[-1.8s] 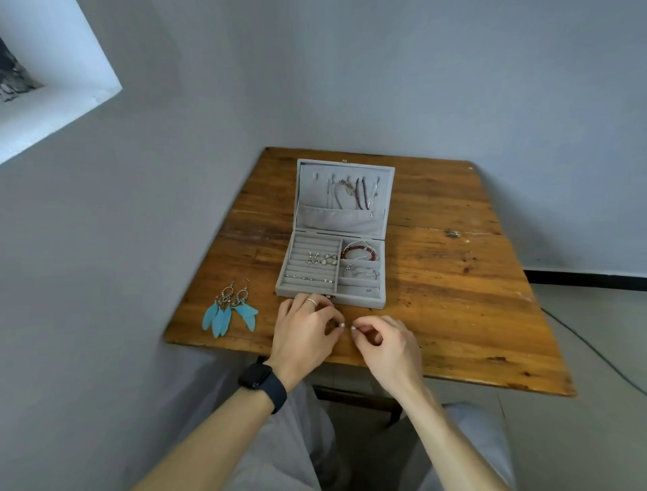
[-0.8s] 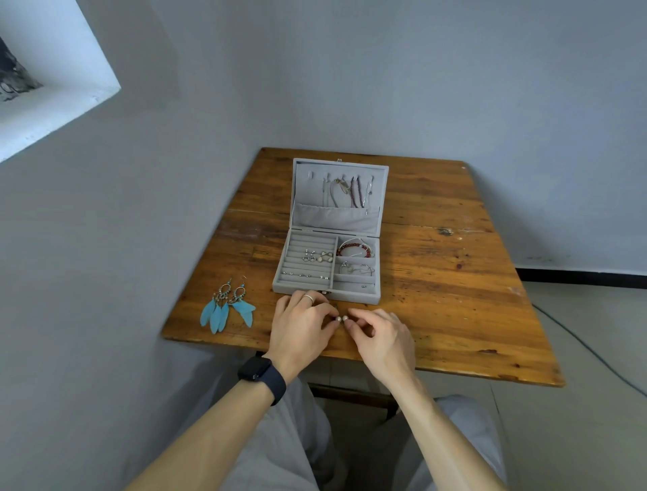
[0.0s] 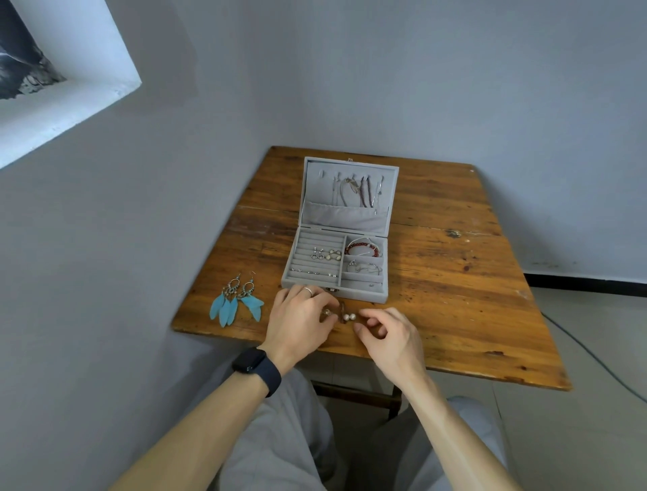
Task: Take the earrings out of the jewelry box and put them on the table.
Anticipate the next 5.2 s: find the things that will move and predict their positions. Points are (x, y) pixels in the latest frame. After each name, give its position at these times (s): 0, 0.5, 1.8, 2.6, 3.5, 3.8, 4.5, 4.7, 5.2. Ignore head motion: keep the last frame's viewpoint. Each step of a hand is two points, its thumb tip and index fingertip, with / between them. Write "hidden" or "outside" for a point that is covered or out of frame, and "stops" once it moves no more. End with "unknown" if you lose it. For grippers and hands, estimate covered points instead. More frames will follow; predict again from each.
silver ring drop earring: (318, 249) (318, 249) (313, 251) (349, 328) (341, 348) (334, 359) (344, 342) stops
silver ring drop earring: (317, 255) (317, 255) (327, 252) (376, 332) (351, 346) (349, 359) (352, 344) stops
left hand: (334, 309)/(335, 297) (301, 260)/(304, 251) (313, 245)/(315, 245) (347, 320)/(349, 316) (342, 344)/(345, 340) (333, 351)/(336, 348) (342, 331)/(346, 327) (342, 330)/(346, 323) (343, 328)/(344, 322)
right hand: (357, 326)/(359, 312) (355, 272)/(351, 263) (330, 244)/(326, 242) (381, 330)/(377, 322) (356, 338)/(350, 334) (356, 350)/(351, 350) (356, 337)/(350, 329) (355, 338)/(352, 326) (360, 343)/(360, 332)

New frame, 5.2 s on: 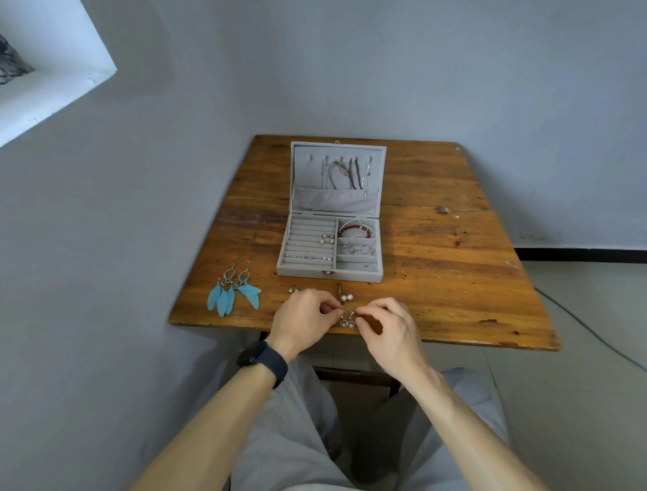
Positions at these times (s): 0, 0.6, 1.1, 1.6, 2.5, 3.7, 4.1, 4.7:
oval drop earring: (328, 236) (328, 236) (326, 235) (326, 234) (349, 284) (361, 306) (361, 303) (360, 300)
oval drop earring: (327, 241) (327, 241) (329, 239) (330, 237) (370, 289) (370, 305) stops
left hand: (341, 308)/(342, 302) (313, 264)/(316, 254) (322, 229)/(323, 218) (323, 231)/(328, 225) (348, 272)/(348, 271) (363, 286)/(361, 286) (363, 284)/(361, 283) (356, 279)/(355, 278)
right hand: (359, 322)/(358, 311) (361, 294)/(358, 282) (334, 231)/(331, 222) (332, 233)/(330, 228) (370, 284)/(367, 282) (371, 294)/(369, 293) (371, 293)/(371, 289) (378, 304)/(377, 289)

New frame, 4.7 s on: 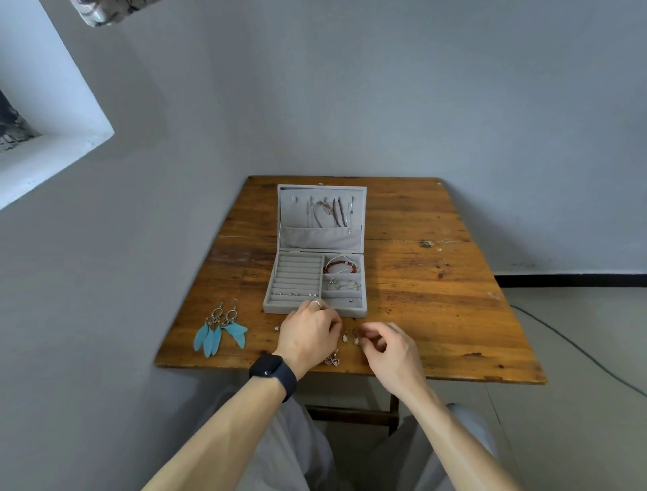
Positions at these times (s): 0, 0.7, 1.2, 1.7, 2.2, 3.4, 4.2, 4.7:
small silver stud earring: hidden hidden hidden (314, 301) (311, 295) (351, 359) stops
small silver stud earring: hidden hidden hidden (321, 302) (356, 332) (356, 359) stops
left hand: (339, 316)/(339, 315) (282, 297)/(286, 284) (301, 285)/(309, 283) (297, 289)/(304, 281) (307, 291)/(307, 291) (349, 360)/(348, 359) (347, 359)/(347, 356) (279, 313)/(281, 304)
right hand: (363, 341)/(361, 325) (334, 303)/(329, 297) (310, 292)/(310, 291) (320, 296)/(319, 286) (356, 329)/(355, 331) (359, 363)/(360, 357) (363, 369)/(362, 357) (359, 353)/(354, 341)

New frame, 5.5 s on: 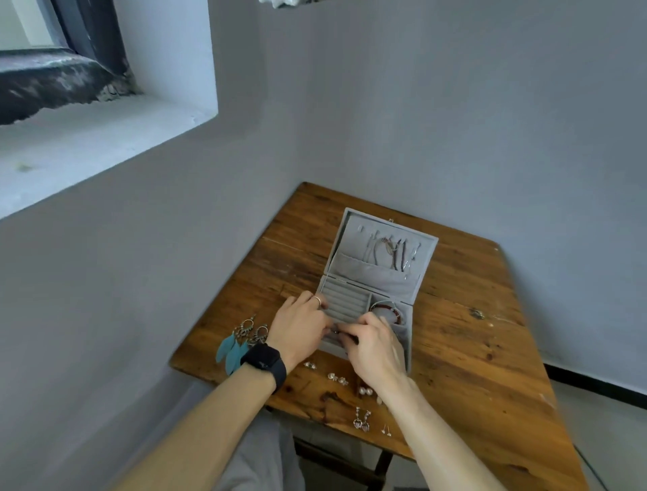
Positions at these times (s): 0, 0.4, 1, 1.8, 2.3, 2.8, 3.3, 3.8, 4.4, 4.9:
tiny stud earring: hidden (331, 328) (339, 350) (326, 404) (328, 409) stops
tiny stud earring: hidden (338, 333) (372, 393) (338, 412) (336, 411) stops
thin silver earring: hidden hidden hidden hidden hidden hidden hidden hidden (319, 322) (293, 338)
left hand: (331, 323)/(333, 319) (325, 322)/(329, 316) (333, 349)/(336, 347) (324, 406)/(325, 395) (327, 405)/(326, 396) (329, 407)/(330, 397) (317, 397)/(322, 382) (313, 318)/(317, 309) (301, 308)/(303, 308) (290, 334)/(292, 334)
right hand: (341, 332)/(335, 324) (340, 332)/(340, 322) (373, 399)/(372, 394) (343, 418)/(346, 404) (339, 413)/(342, 407) (337, 415)/(339, 408) (347, 411)/(351, 403) (334, 342)/(334, 332) (325, 326)/(318, 315) (323, 325)/(322, 315)

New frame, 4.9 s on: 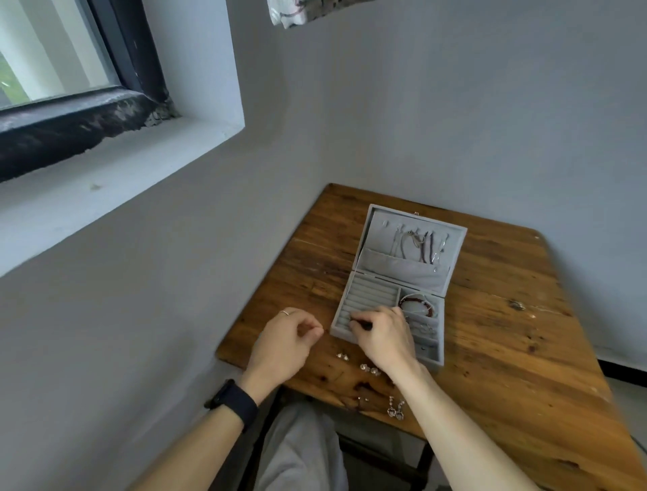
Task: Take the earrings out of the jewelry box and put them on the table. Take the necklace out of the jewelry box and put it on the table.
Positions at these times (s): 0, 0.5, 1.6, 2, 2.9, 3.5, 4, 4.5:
thin silver earring: (322, 330) (323, 370) (331, 389) (332, 388) (333, 387) (334, 389) (334, 389) hidden
thin silver earring: (351, 320) (348, 321) (338, 390) (341, 390) (338, 389) (339, 390) (339, 390) hidden
left hand: (320, 327)/(322, 327) (325, 365)/(326, 366) (333, 383)/(334, 374) (333, 384)/(333, 375) (334, 385)/(338, 373) (340, 367)/(347, 354) (378, 249)/(377, 221) (377, 225)/(378, 194)
right hand: (352, 319)/(351, 310) (345, 320)/(348, 319) (340, 391)/(340, 385) (340, 390)/(341, 381) (339, 388)/(339, 379) (380, 385)/(380, 375) (420, 288)/(422, 278) (400, 237)/(407, 232)

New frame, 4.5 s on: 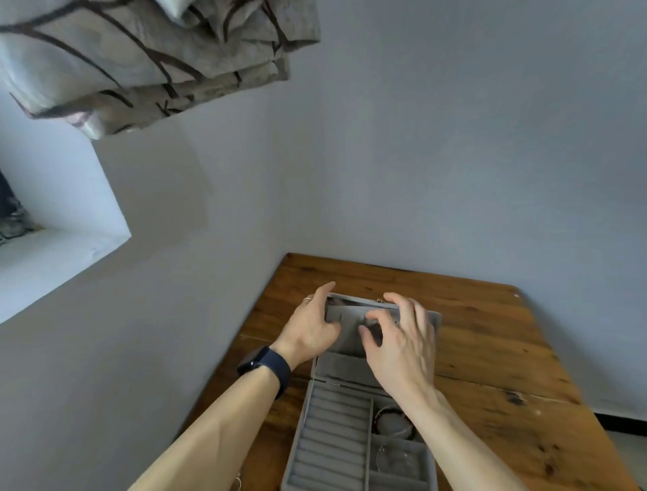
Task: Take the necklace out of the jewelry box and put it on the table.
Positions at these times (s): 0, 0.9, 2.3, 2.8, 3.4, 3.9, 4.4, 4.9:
thin silver chain necklace: (362, 328) (370, 305) outside outside outside outside outside outside
left hand: (335, 320)/(333, 278) (348, 308)/(352, 271) outside outside outside outside outside outside
right hand: (364, 332)/(372, 324) (383, 290)/(382, 290) outside outside outside outside outside outside

